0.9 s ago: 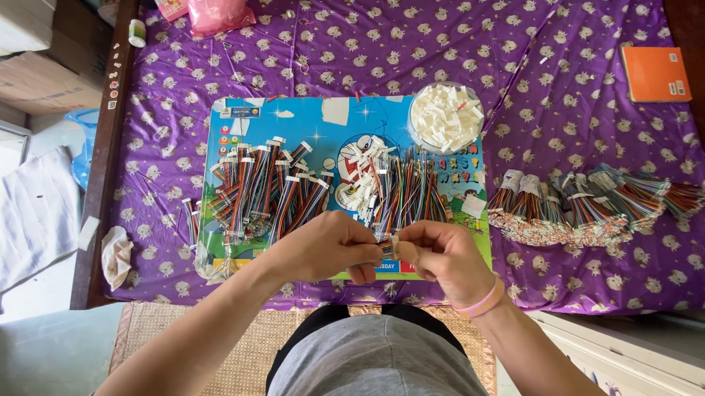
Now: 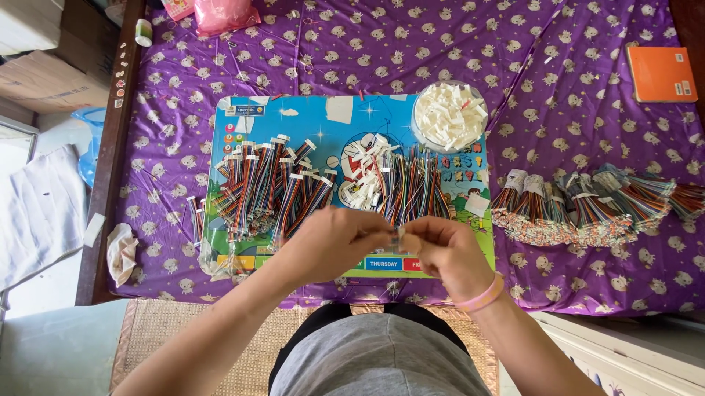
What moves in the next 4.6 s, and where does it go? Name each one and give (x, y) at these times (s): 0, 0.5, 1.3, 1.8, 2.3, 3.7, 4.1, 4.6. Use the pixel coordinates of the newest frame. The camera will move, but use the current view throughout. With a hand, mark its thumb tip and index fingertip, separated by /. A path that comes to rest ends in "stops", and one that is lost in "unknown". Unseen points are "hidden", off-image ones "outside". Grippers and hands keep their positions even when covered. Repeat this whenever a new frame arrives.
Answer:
multicolored wire harness with white connector: (390, 241) (347, 221) (319, 203) (313, 208) stops
multicolored ribbon of wires: hidden hidden hidden (396, 197) (401, 187) (368, 266) (363, 272) (352, 260)
left hand: (386, 233)/(391, 237) (380, 241)/(373, 241) (332, 203)/(330, 184) (402, 205)/(410, 217) (414, 227)/(421, 248) (403, 229)/(401, 243) (399, 229)/(395, 248) (385, 218)/(388, 227)
right hand: (408, 243)/(398, 239) (414, 231)/(406, 226) (414, 210)/(436, 216) (406, 226)/(399, 228) (405, 241)/(400, 247) (402, 196)/(394, 225) (397, 202)/(388, 221) (411, 197)/(394, 179)

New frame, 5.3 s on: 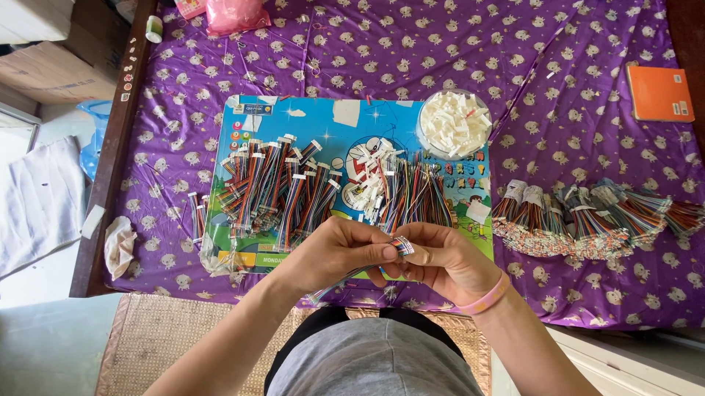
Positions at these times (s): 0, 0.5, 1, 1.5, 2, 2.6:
multicolored ribbon of wires: (350, 273) (337, 268) (336, 272) (334, 278) (333, 275) (334, 272)
left hand: (398, 255)/(403, 261) (390, 263)/(389, 268) (388, 266)/(390, 274) (385, 270)/(386, 277) (389, 266)/(389, 272) (391, 265)/(382, 279)

